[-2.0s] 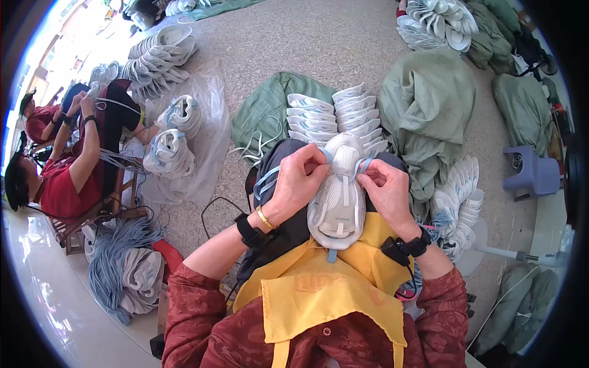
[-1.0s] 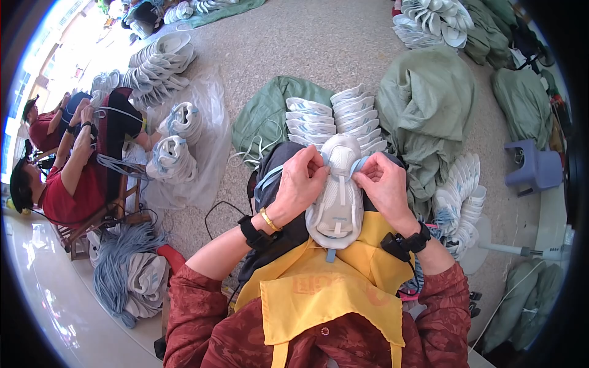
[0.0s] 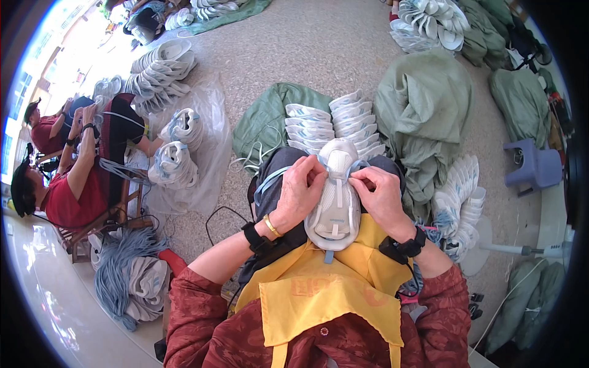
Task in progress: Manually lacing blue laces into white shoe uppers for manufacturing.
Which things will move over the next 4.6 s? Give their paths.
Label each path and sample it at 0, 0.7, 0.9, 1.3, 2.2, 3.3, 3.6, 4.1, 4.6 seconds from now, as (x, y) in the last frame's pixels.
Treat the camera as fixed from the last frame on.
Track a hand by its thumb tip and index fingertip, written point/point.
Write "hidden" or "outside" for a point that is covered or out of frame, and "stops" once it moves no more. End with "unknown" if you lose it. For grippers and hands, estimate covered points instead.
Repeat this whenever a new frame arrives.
light blue shoelace: (355, 166) (281, 172) (282, 173) (283, 171) (281, 173) (275, 177) stops
left hand: (323, 174)/(318, 173) (343, 187)/(329, 162) (341, 187)/(330, 161) (340, 187)/(330, 164) (340, 187)/(330, 164) (328, 196)/(329, 174) (325, 181)/(325, 167) (325, 184)/(330, 172) (323, 186)/(330, 174)
right hand: (352, 181)/(356, 177) (355, 184)/(355, 175) (358, 183)/(355, 176) (357, 187)/(357, 181) (355, 189)/(352, 183) (345, 190)/(346, 180) (336, 180)/(342, 168) (338, 180)/(341, 173) (338, 185)/(338, 178)

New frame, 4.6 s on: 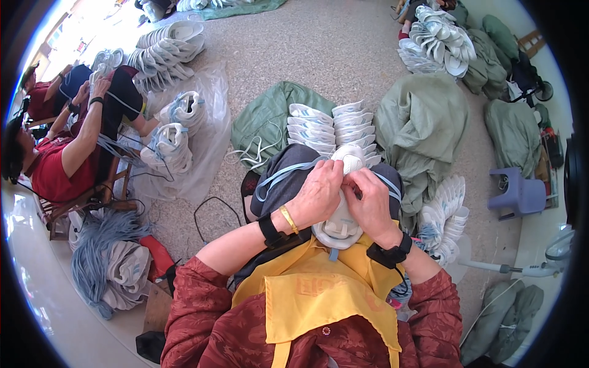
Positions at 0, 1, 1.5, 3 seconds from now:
light blue shoelace: (285, 170) (286, 171) (380, 208) (375, 183)
left hand: (331, 186)/(340, 175) (333, 179)/(336, 171) (359, 213)/(365, 200) (367, 198)/(365, 193)
right hand: (346, 186)/(348, 180) (348, 198)/(355, 198) (394, 220)/(398, 226) (375, 188)/(374, 191)

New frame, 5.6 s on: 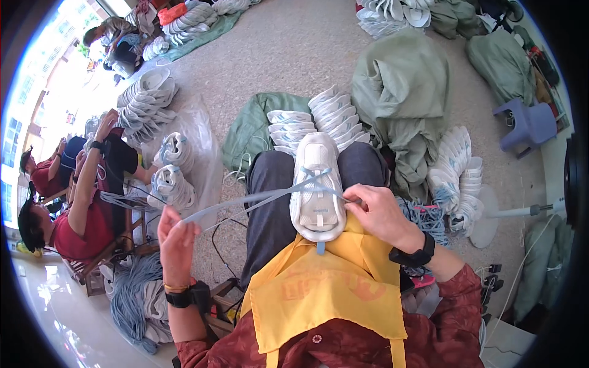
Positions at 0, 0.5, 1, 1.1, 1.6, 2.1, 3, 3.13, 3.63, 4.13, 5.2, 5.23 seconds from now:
left hand: (183, 219)/(179, 224) (237, 212)/(234, 206) (308, 176)/(303, 171) (307, 178)/(301, 173) (306, 175)/(300, 173) (305, 171)/(301, 172) (312, 183)/(298, 172) (310, 184)/(297, 175) (310, 185)/(298, 179) (300, 198)/(290, 195) (181, 207)/(177, 206) (173, 207)/(170, 207)
right hand: (348, 206)/(348, 195) (334, 175)/(332, 165) (331, 174)/(334, 168) (334, 174)/(334, 168) (337, 164)/(336, 164) (333, 168)/(335, 170) (344, 185)/(348, 182) (359, 190)/(363, 189) (332, 195)/(339, 181) (334, 191)/(338, 183) (459, 190)/(457, 189) (462, 191)/(460, 190)

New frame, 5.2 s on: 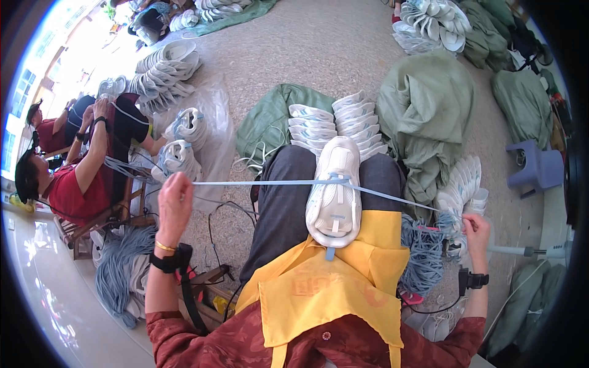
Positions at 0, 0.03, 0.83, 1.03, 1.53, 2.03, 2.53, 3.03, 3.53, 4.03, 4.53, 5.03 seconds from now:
left hand: (190, 187)/(187, 186) (182, 186)/(179, 185) (97, 196)/(96, 200) (90, 193)/(90, 197) (93, 161)/(92, 164) (262, 232)/(256, 233) (305, 190)/(302, 188) (308, 186)/(303, 183) (313, 177)/(310, 177) (318, 172)/(315, 173) stops
right hand: (464, 218)/(463, 217) (467, 220)/(465, 219) (509, 237)/(509, 234) (510, 240)/(510, 237) (507, 222)/(507, 224) (398, 226)/(396, 228) (361, 175)/(361, 173) (359, 178)/(357, 175) (354, 180)/(360, 176) (355, 181)/(362, 179) (355, 181)/(360, 180) (351, 191)/(358, 182)

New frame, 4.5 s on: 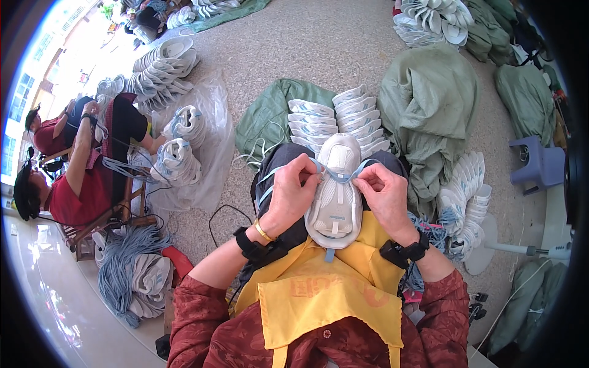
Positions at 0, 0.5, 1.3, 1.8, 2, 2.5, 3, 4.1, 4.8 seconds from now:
light blue shoelace: (338, 177) (340, 176) (342, 178) (340, 177) (331, 178) (277, 175) (331, 179) (336, 180) (337, 180)
left hand: (315, 176)/(313, 174) (319, 174)/(312, 173) (322, 172)/(320, 170) (331, 186)/(322, 176) (326, 187)/(319, 175) (325, 185)/(324, 173) (320, 183)/(321, 172) (179, 172)/(178, 181) (313, 178)/(311, 166)
right hand: (356, 180)/(361, 179) (351, 190)/(358, 181) (362, 187)/(362, 181) (357, 187)/(356, 182) (341, 194)/(342, 190) (332, 185)/(334, 181) (345, 187)/(349, 189) (486, 217)/(487, 224) (369, 198)/(371, 187)

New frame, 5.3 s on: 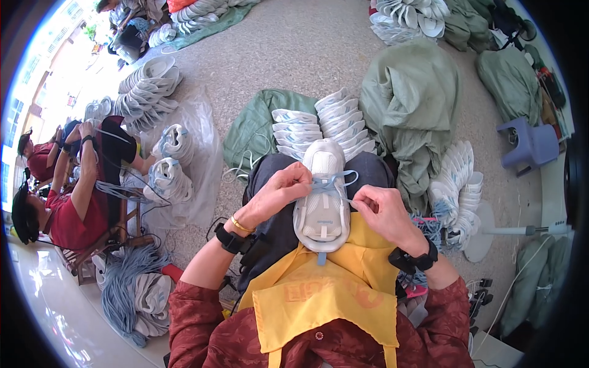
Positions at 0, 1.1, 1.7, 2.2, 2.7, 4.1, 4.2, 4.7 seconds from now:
left hand: (310, 191)/(303, 190) (313, 196)/(305, 193) (278, 214)/(271, 212) (258, 228)/(251, 226) (235, 234)/(226, 232) (142, 217)/(138, 219) (131, 220)/(128, 223) (112, 223)/(111, 225)
right hand: (355, 203)/(360, 202) (344, 193)/(344, 187) (347, 196)/(349, 191) (339, 189)/(340, 187) (347, 207)/(351, 197) (471, 215)/(468, 212) (477, 218)/(474, 215) (485, 221)/(483, 221)

